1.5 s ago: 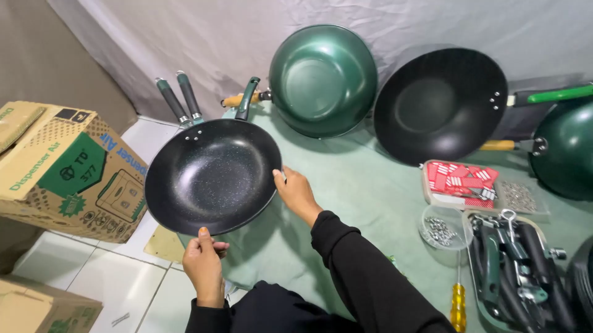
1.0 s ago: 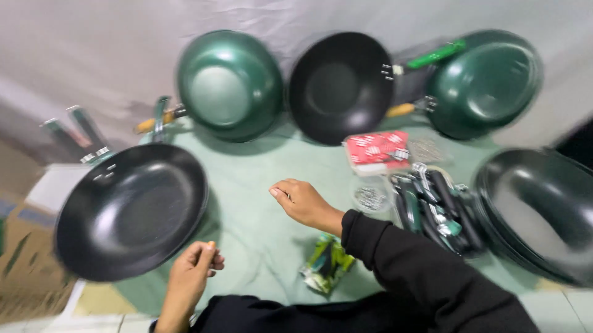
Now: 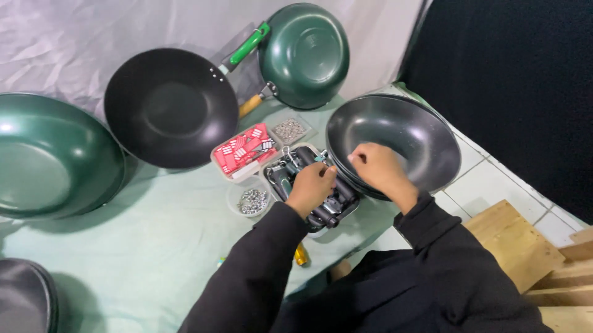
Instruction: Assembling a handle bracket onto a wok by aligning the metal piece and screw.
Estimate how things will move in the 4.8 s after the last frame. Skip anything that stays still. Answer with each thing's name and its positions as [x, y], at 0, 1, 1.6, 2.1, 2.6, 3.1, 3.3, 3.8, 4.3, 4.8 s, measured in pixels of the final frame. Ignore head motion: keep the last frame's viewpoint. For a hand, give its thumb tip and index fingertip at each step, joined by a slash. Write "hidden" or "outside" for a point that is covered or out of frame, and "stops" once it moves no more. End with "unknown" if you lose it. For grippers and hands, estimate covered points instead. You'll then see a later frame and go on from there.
handleless green wok with black interior: [394, 143] [381, 139] [376, 119] [273, 136] [177, 200] [166, 227] [165, 226] [157, 226] [155, 226] [154, 230]
left hand: [334, 166]/[333, 177] [342, 158]/[342, 178] [327, 162]/[338, 182] [257, 208]/[271, 226] [189, 259]/[204, 276] [198, 272]/[216, 280] [203, 267]/[221, 272] [190, 263]/[200, 267] [138, 265]/[148, 260] [152, 262]/[163, 256]
right hand: [354, 156]/[354, 160] [352, 166]/[352, 169] [364, 164]/[348, 192] [291, 201]/[287, 221] [219, 240]/[223, 254] [216, 246]/[223, 261] [215, 241]/[226, 258] [202, 227]/[225, 232] [151, 299]/[163, 297] [194, 287]/[201, 282]

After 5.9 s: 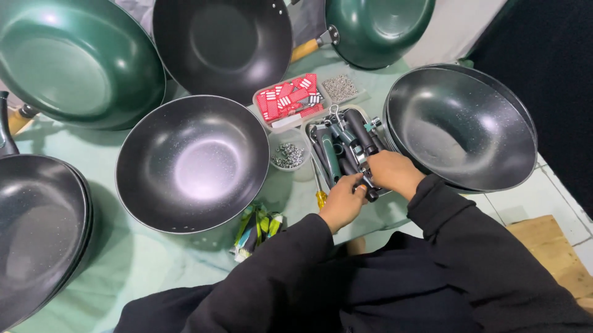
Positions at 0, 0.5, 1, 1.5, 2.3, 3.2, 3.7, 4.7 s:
metal handle bracket: [364, 169] [367, 170] [345, 141] [217, 171] [190, 186] [202, 184] [197, 184] [202, 169]
left hand: [362, 187]/[362, 177] [363, 191]/[362, 177] [340, 177]/[345, 175] [238, 178]/[248, 183] [212, 179]/[221, 178] [219, 179]/[226, 175] [211, 177]/[216, 170] [213, 174]/[223, 174]
right hand: [373, 177]/[376, 173] [367, 177]/[373, 169] [354, 147]/[359, 145] [246, 186]/[252, 192] [218, 192]/[213, 168] [228, 170]/[226, 151] [235, 171]/[206, 168] [235, 188]/[235, 182]

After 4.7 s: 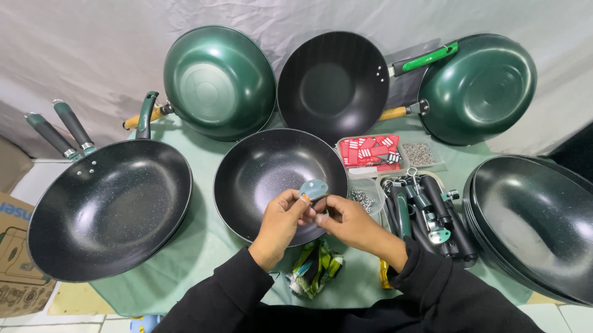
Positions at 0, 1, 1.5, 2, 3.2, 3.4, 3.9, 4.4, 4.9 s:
handleless green wok with black interior: [280, 186] [280, 186] [280, 186] [280, 187] [272, 161] [288, 146] [303, 162] [315, 170] [314, 175]
metal handle bracket: [313, 192] [334, 243] hidden hidden [349, 263] stops
left hand: [306, 200]/[313, 202] [315, 222]/[314, 223] [310, 226]/[308, 221] [297, 214]/[295, 208] [281, 191]/[234, 167] [311, 203]/[268, 170] [334, 236]/[314, 178] [338, 243]/[324, 182] [280, 235]/[268, 175]
right hand: [317, 218]/[316, 213] [347, 250]/[357, 251] [341, 256]/[346, 263] [312, 246]/[314, 239] [300, 205]/[300, 202] [321, 180]/[321, 160] [357, 166]/[356, 158] [365, 175]/[364, 167] [328, 213]/[333, 206]

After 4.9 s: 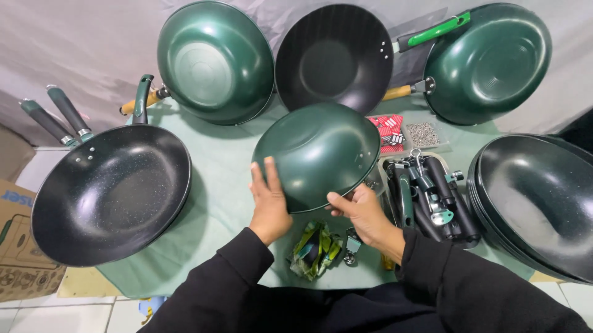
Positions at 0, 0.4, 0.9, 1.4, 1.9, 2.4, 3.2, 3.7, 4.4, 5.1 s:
handleless green wok with black interior: [316, 157] [314, 162] [307, 173] [301, 167] [295, 161] [287, 156] stops
metal handle bracket: [352, 248] [352, 248] [352, 248] [352, 248] [352, 248] [352, 248] [345, 235] [343, 215] [314, 196] [310, 189]
left hand: [281, 218]/[268, 158] [291, 223]/[255, 210] [317, 235]/[318, 236] [346, 206]/[323, 208] [328, 200]/[328, 192] [309, 189]/[324, 196] [293, 187]/[313, 197] [278, 190]/[302, 190] [310, 186]/[306, 184] [300, 188]/[295, 185]
right hand: [330, 196]/[335, 189] [321, 210]/[323, 204] [315, 225]/[313, 231] [325, 219]/[320, 208] [332, 210]/[330, 203] [351, 239]/[356, 221] [351, 224]/[353, 216] [345, 200]/[337, 199] [312, 189]/[317, 179] [304, 225]/[306, 204]

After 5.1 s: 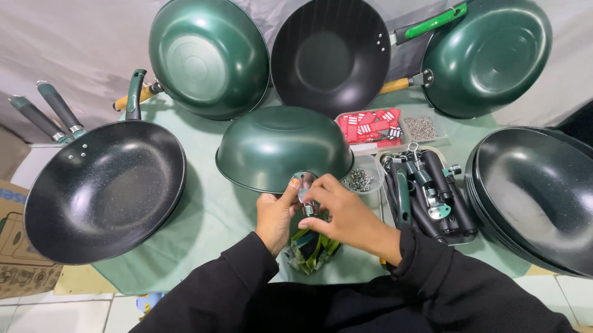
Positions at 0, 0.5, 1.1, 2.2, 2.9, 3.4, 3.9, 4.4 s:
metal handle bracket: [307, 191] [302, 190] [328, 161] [301, 187] [302, 187] [322, 163] [299, 191] [298, 192]
left hand: [298, 185]/[293, 182] [296, 182]/[294, 180] [284, 187]/[286, 180] [295, 185]/[295, 182] [293, 186]/[294, 180] stops
right hand: [302, 223]/[304, 202] [307, 212]/[307, 211] [331, 179]/[334, 170] [306, 208]/[307, 205] [306, 208]/[305, 203] [327, 183]/[329, 175] [303, 206]/[303, 205] [302, 213]/[302, 208]

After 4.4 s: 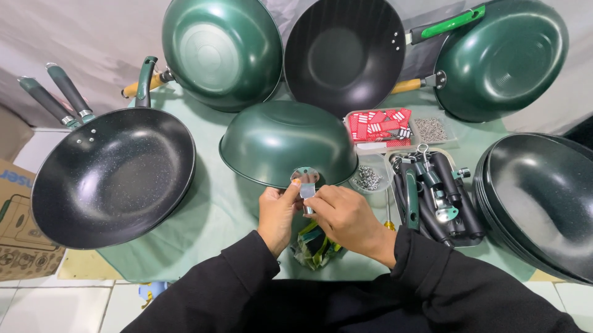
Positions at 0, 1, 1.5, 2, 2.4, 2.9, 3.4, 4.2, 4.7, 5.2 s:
metal handle bracket: [307, 188] [317, 173] [306, 189] [307, 189] [312, 179] [308, 186] [307, 187] [306, 186] [306, 188] [315, 174]
right hand: [309, 208]/[310, 204] [321, 195]/[320, 188] [308, 209]/[310, 205] [307, 212]/[307, 206] [315, 201]/[312, 194] [314, 203]/[311, 200] [310, 207]/[309, 202] [311, 206]/[311, 200] [308, 208]/[307, 202] [320, 195]/[315, 189]

